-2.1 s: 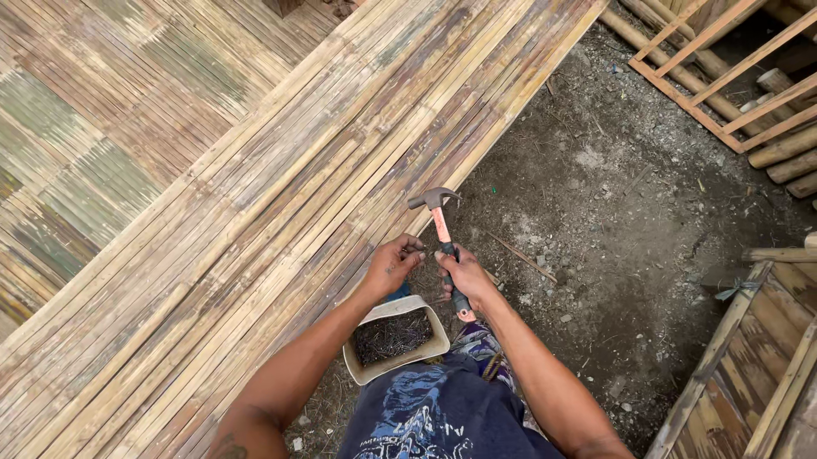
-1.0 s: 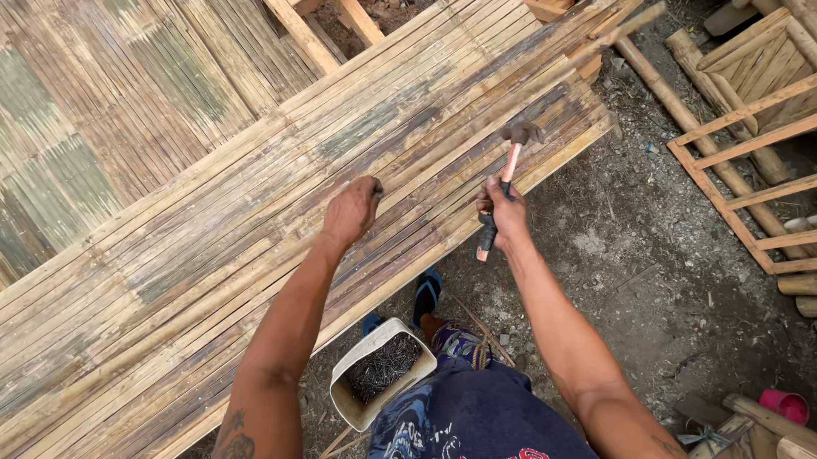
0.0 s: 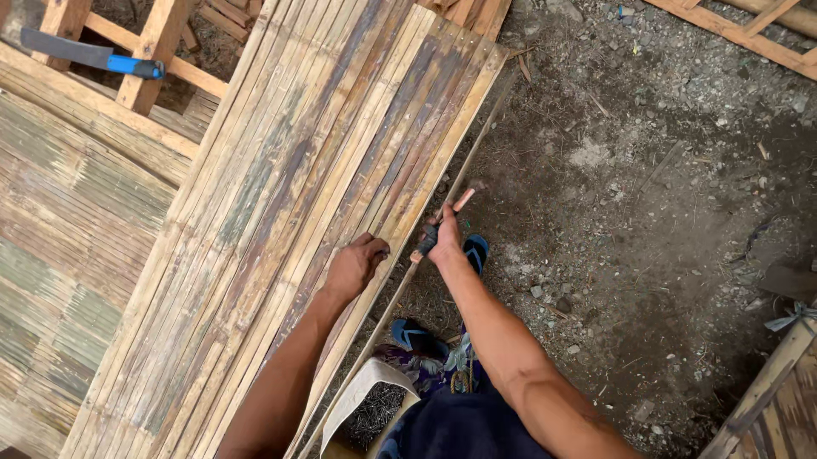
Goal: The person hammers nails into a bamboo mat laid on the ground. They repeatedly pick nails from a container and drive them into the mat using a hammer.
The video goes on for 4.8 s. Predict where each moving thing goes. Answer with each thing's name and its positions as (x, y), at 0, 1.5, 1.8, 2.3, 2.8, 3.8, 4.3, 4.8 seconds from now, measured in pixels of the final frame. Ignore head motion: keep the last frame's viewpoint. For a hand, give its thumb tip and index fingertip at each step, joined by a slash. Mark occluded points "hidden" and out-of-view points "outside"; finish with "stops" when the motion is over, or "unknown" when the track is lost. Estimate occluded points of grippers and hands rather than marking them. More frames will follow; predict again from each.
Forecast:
claw hammer with orange and black handle: (452, 212) (450, 191) (523, 131) (529, 123) (526, 127) (518, 131) (504, 121) (448, 209)
long thin bamboo strip: (406, 280) (383, 227) (385, 226) (380, 232) (381, 237) (393, 235) (394, 246) (394, 246)
left hand: (383, 255)/(384, 251) (475, 81)/(478, 86) (481, 79)/(484, 80) (481, 83)/(484, 80) (481, 80)/(488, 75) (477, 101)/(497, 53) (373, 317)/(380, 321) (344, 360)/(356, 346)
right hand: (447, 203)/(439, 214) (437, 184)/(433, 184) (509, 139)/(505, 142) (524, 130)/(510, 132) (521, 133)/(507, 137) (510, 123)/(494, 127) (504, 136)/(490, 142) (440, 218)/(435, 228)

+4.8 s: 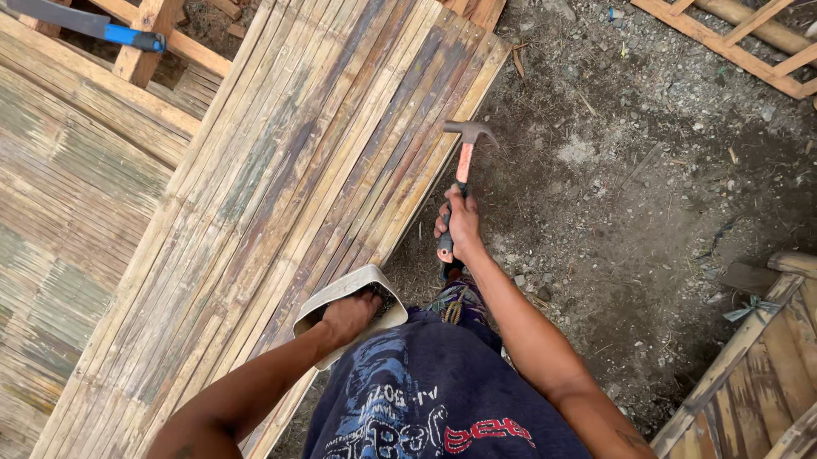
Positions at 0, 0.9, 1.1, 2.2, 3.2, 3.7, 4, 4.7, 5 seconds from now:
claw hammer with orange and black handle: (462, 179) (496, 162) (494, 165) (486, 148) (467, 138) (474, 148) (481, 168) (442, 239) (459, 246)
long thin bamboo strip: (402, 236) (402, 236) (393, 187) (404, 183) (403, 183) (406, 188) (396, 200) (386, 235) (386, 235)
left hand: (364, 314)/(374, 302) (462, 92)/(464, 84) (469, 99)/(462, 97) (465, 95)/(462, 100) (400, 176)/(412, 158) (399, 172)/(417, 158) (408, 188)/(407, 182) (372, 324)/(371, 317) (383, 298)/(385, 291)
right hand: (455, 186)/(449, 196) (488, 167)/(477, 178) (491, 169)/(477, 178) (487, 157)/(477, 164) (473, 148)/(461, 151) (469, 150)/(457, 156) (473, 172)/(463, 179) (434, 247)/(430, 256) (450, 249)/(446, 258)

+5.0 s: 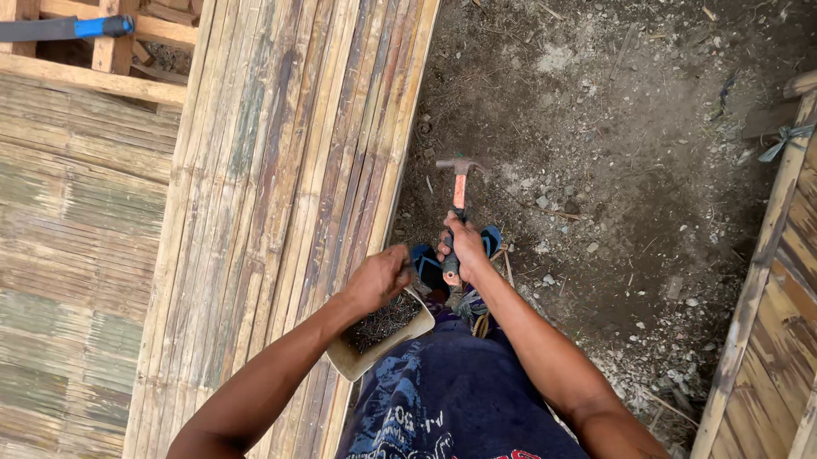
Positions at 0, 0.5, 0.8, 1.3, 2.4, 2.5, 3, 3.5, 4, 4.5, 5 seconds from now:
claw hammer with orange and black handle: (458, 207) (454, 184) (455, 177) (457, 171) (461, 170) (451, 167) (459, 166) (465, 183) (473, 175) (458, 187) (445, 251)
long thin bamboo strip: (388, 224) (382, 216) (378, 231) (375, 229) (384, 243) (382, 241) (378, 242) (387, 253) (392, 252) (404, 243) (404, 243)
left hand: (401, 271)/(401, 263) (424, 122)/(426, 121) (417, 128)/(419, 128) (420, 142)/(427, 131) (418, 132)/(413, 136) (418, 133)/(413, 137) (412, 196)/(413, 187) (416, 216)/(393, 207) (416, 216)/(394, 210) (418, 263)/(416, 259) (426, 367)/(429, 352)
right hand: (450, 212)/(450, 223) (450, 188)/(442, 200) (449, 180)/(440, 187) (453, 177)/(446, 186) (452, 175)/(443, 183) (448, 173)/(438, 182) (453, 171)/(444, 180) (456, 184)/(446, 193) (466, 178)/(453, 185) (454, 186)/(447, 198) (443, 255)/(437, 266)

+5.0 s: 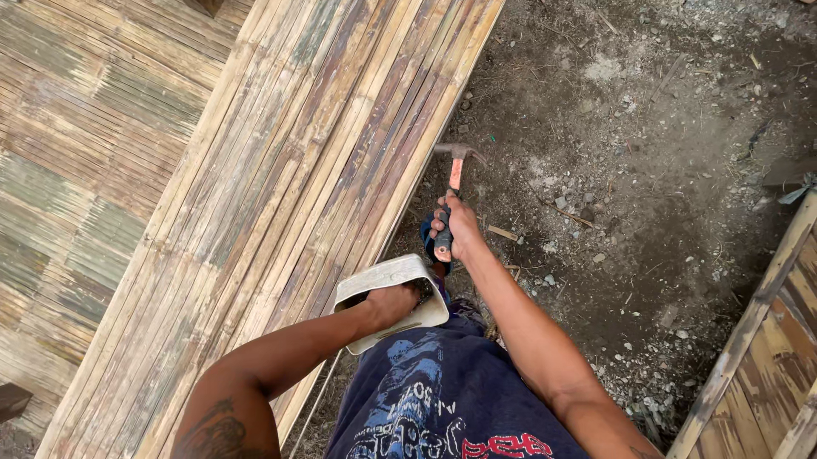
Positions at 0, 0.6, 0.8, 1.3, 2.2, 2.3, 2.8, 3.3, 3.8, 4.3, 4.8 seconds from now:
claw hammer with orange and black handle: (454, 189) (448, 212) (454, 211) (452, 205) (475, 190) (473, 195) (472, 203) (452, 182) (459, 186) (445, 228) (455, 246)
long thin bamboo strip: (400, 219) (400, 219) (400, 219) (356, 252) (368, 247) (368, 246) (380, 240) (389, 235) (383, 238) stops
left hand: (411, 300)/(416, 289) (401, 295)/(407, 287) (412, 201)/(407, 198) (424, 141)/(419, 140) (389, 213)/(388, 204) (403, 220)/(380, 208) (406, 223)/(384, 212) (410, 224)/(388, 215) (393, 234)/(400, 231) (377, 324)/(384, 316) (375, 332)/(379, 322)
right hand: (451, 192)/(443, 202) (445, 217)/(439, 228) (446, 218)/(441, 228) (452, 209)/(441, 217) (471, 195)/(460, 200) (470, 199)/(459, 204) (459, 198)/(446, 201) (451, 185)/(440, 194) (453, 191)/(445, 198) (441, 230)/(435, 241) (445, 251)/(443, 260)

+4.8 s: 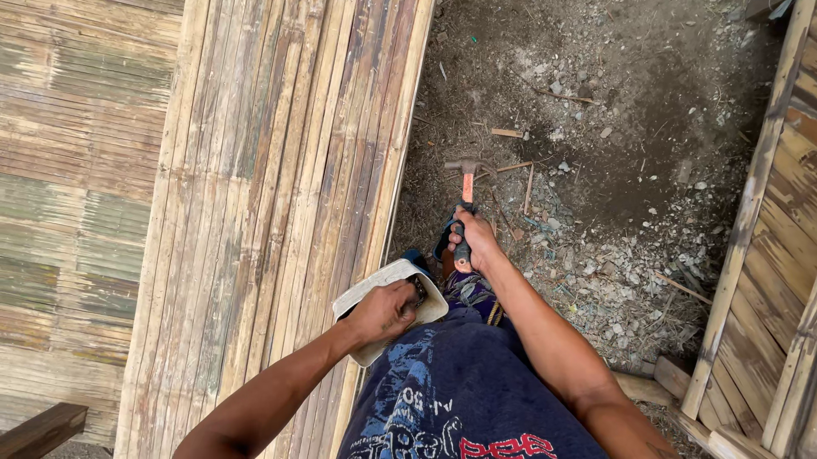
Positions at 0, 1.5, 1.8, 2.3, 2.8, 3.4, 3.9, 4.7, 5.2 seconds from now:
claw hammer with orange and black handle: (467, 203) (470, 197) (485, 204) (449, 180) (516, 192) (449, 233) (459, 321) (440, 320) (464, 312)
long thin bamboo strip: (391, 223) (391, 221) (390, 226) (396, 227) (397, 221) (387, 265) (387, 265) (375, 330) (377, 334)
left hand: (411, 310)/(412, 299) (433, 188)/(441, 161) (411, 219)/(383, 216) (412, 223)/(385, 222) (414, 241)/(398, 239) (414, 351)/(410, 346) (425, 446)/(425, 432) (394, 265)/(392, 259) (392, 291)/(381, 252)
right hand: (458, 210)/(458, 220) (469, 202)/(458, 211) (470, 205)/(457, 212) (449, 189)/(440, 198) (496, 193)/(481, 195) (446, 236)/(439, 249) (455, 326)/(449, 338) (435, 326)/(426, 334) (455, 321)/(444, 326)

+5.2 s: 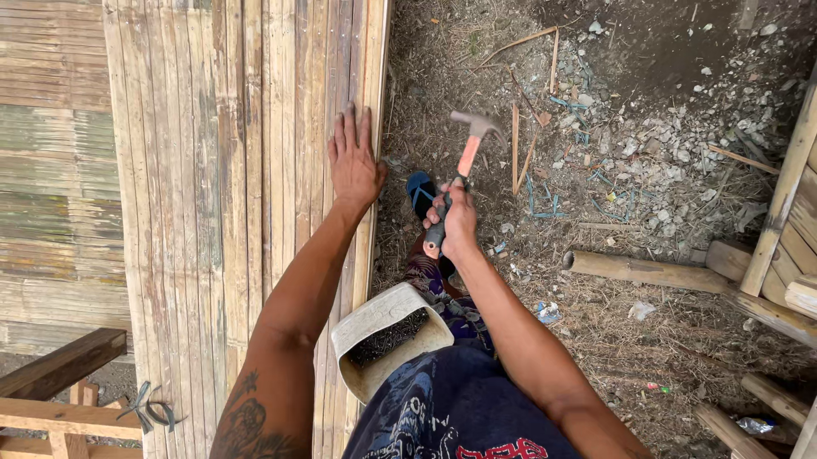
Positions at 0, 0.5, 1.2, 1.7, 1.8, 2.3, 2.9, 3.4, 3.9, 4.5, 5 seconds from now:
claw hammer with orange and black handle: (463, 173) (427, 186) (409, 181) (438, 229) (438, 240) (442, 287) (426, 289) (427, 286) (438, 307) (461, 329) (404, 318)
long thin bamboo strip: (374, 223) (375, 225) (376, 227) (369, 253) (369, 253) (369, 253) (359, 309) (361, 305) (360, 322) (361, 349) (364, 358)
left hand: (381, 164)/(363, 113) (383, 184)/(358, 132) (379, 181)/(359, 129) (409, 351)/(406, 347) (409, 361)/(412, 345) (401, 424)/(410, 399) (374, 237)/(375, 227) (377, 240)/(371, 237) (370, 335)/(346, 329) (380, 343)/(352, 347) (380, 347)/(359, 349)
right hand: (454, 184)/(442, 193) (425, 181)/(415, 194) (407, 191)/(399, 204) (430, 230)/(427, 240) (428, 245)/(426, 256) (432, 291)/(433, 298) (426, 299)/(417, 309) (421, 294)/(412, 304) (438, 311)/(427, 321) (445, 332)/(429, 335) (408, 323)/(396, 335)

